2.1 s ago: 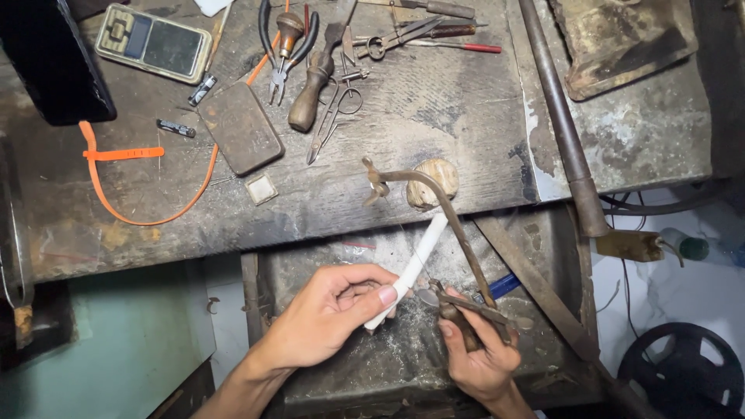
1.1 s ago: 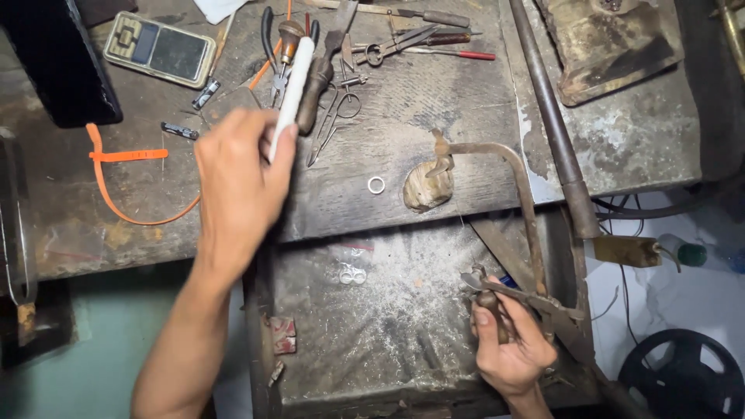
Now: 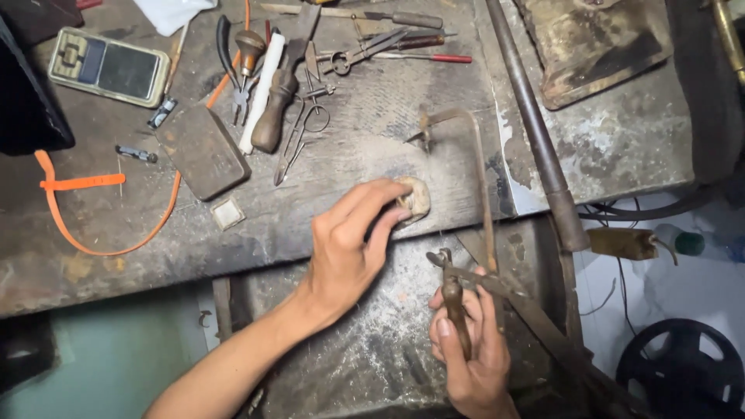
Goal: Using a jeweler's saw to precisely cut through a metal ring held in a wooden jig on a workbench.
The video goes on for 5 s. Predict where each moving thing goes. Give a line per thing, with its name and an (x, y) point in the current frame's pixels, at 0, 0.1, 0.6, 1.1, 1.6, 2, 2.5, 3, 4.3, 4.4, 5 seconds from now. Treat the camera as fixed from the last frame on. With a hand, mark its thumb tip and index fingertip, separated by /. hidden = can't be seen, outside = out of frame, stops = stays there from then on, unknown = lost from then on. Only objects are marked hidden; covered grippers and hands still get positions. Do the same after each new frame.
jeweler's saw: (487, 215) (476, 208) (455, 189) (457, 206) (459, 217) (474, 216) (455, 207) (455, 214) (462, 233) (465, 232) (465, 223)
left hand: (408, 208)/(409, 188) (406, 208)/(405, 193) (407, 205)/(404, 197) (394, 203)/(399, 199) (399, 204)/(402, 202) (399, 204)/(404, 199) (400, 204)/(402, 204) (400, 205)/(402, 204) (403, 205)/(406, 197) stops
right hand: (442, 324)/(459, 278) (444, 310)/(463, 275) (438, 274)/(442, 250) (442, 294)/(447, 267) (451, 308)/(456, 280) (463, 314)/(468, 292) (440, 294)/(445, 269) (443, 304)/(447, 278) (455, 329)/(459, 302) (459, 327)/(463, 300) (455, 314)/(459, 286)

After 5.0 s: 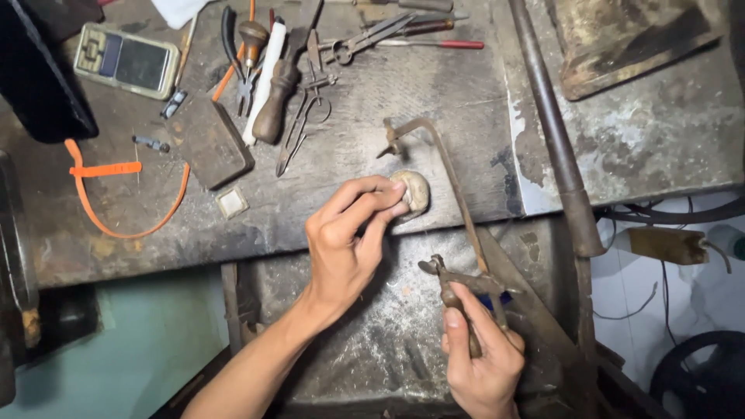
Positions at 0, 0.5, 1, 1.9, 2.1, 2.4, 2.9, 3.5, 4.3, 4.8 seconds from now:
jeweler's saw: (468, 221) (463, 225) (466, 229) (475, 209) (463, 211) (461, 215) (465, 239) (469, 239) (460, 220) (460, 226)
right hand: (450, 314)/(457, 286) (447, 316)/(452, 288) (449, 319)/(454, 293) (455, 307)/(463, 278) (448, 305)/(454, 275) (439, 306)/(448, 277) (447, 331)/(453, 307) (445, 328)/(454, 305) (444, 312)/(452, 286) (440, 317)/(446, 288)

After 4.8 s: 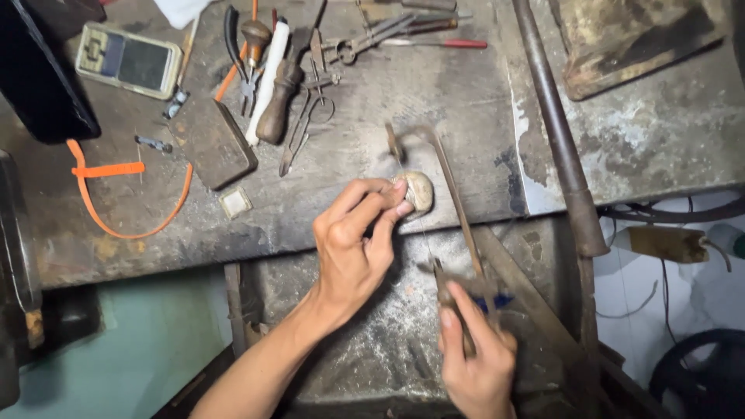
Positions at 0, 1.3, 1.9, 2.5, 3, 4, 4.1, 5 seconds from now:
right hand: (444, 316)/(450, 287) (457, 329)/(462, 303) (453, 326)/(457, 296) (444, 325)/(452, 297) (453, 314)/(461, 285) (450, 316)/(457, 284) (443, 314)/(450, 281) (442, 324)/(448, 297)

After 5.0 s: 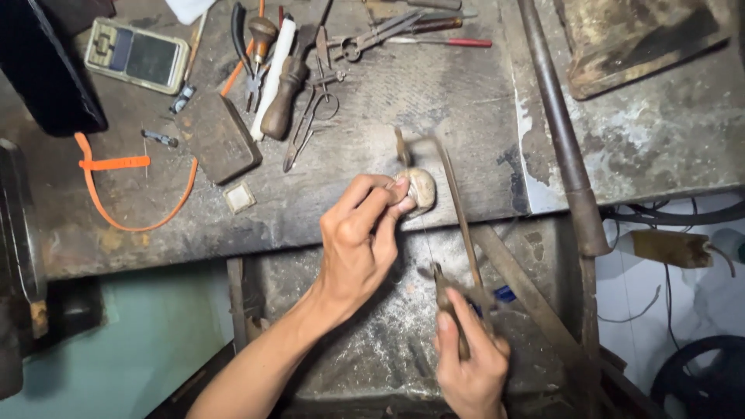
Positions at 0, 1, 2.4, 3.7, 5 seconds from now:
jeweler's saw: (466, 233) (466, 233) (697, 399) (675, 242) (444, 232)
white wax candle: (272, 79) (272, 79) (272, 79) (288, 39) (368, 243)
small silver ring: (406, 192) (405, 192) (358, 201) stops
left hand: (397, 198)/(400, 205) (397, 199)/(404, 203) (390, 316)/(362, 331) (290, 44)/(274, 48) (364, 249)/(380, 252)
right hand: (442, 321)/(449, 294) (444, 318)/(450, 291) (485, 341)/(476, 335) (491, 296)/(500, 272) (419, 314)/(428, 291)

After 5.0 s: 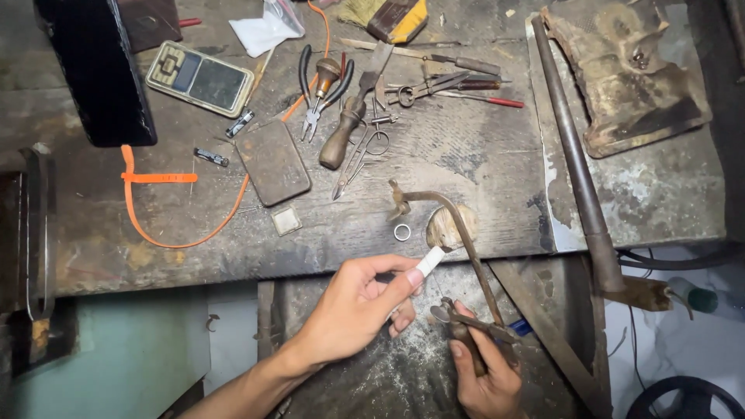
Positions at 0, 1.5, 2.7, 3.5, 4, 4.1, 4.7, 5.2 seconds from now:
jeweler's saw: (475, 265) (585, 273) (583, 264) (500, 223) (498, 219) (495, 218) (492, 217) (496, 238)
white wax candle: (417, 272) (319, 135) stops
small silver ring: (402, 232) (400, 230) (451, 211) (451, 224) stops
left hand: (421, 277)/(431, 281) (408, 241)/(413, 216) (461, 219)/(465, 201) (462, 227)/(464, 214) (465, 226)/(462, 213) (462, 226)/(463, 216) (458, 219)/(458, 218) (458, 221)/(454, 220)
right hand: (452, 344)/(460, 322) (504, 333)/(516, 312) (504, 336)/(512, 316) (481, 306)/(484, 286) (477, 298)/(481, 279) (475, 298)/(478, 278) (469, 298)/(474, 278) (465, 323)/(473, 299)

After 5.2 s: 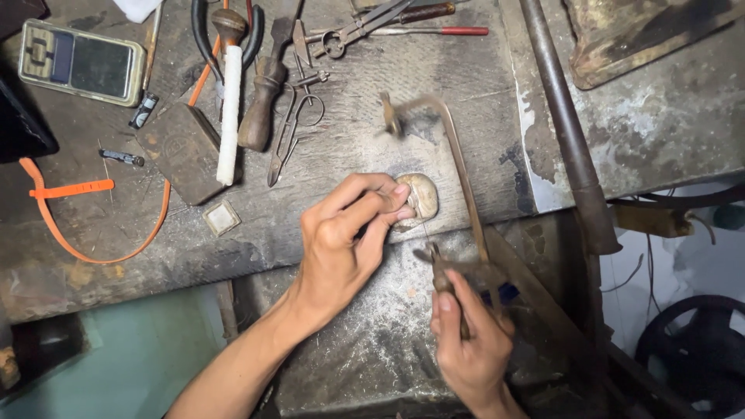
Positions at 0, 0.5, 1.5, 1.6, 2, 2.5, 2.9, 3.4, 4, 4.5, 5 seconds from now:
jeweler's saw: (470, 205) (469, 202) (473, 241) (485, 237) (477, 208) (466, 212) (473, 232) (486, 227) (473, 202) (472, 219) (469, 206)
left hand: (405, 204)/(402, 202) (405, 202)/(403, 204) (410, 209)/(404, 214) (410, 208)/(402, 212) (408, 212)/(408, 201) (407, 204)/(403, 211) (408, 205)/(406, 212) (407, 206)/(407, 209) (403, 207)/(405, 203) (401, 208)/(400, 218) (403, 207)/(404, 218)
right hand: (440, 304)/(446, 278) (447, 300)/(451, 273) (447, 328)/(452, 303) (463, 335)/(468, 311) (454, 309)/(462, 282) (444, 313)/(453, 285) (452, 334)/(458, 306) (457, 324)/(464, 300) (449, 305)/(457, 276) (448, 317)/(454, 291) (442, 309)/(449, 278)

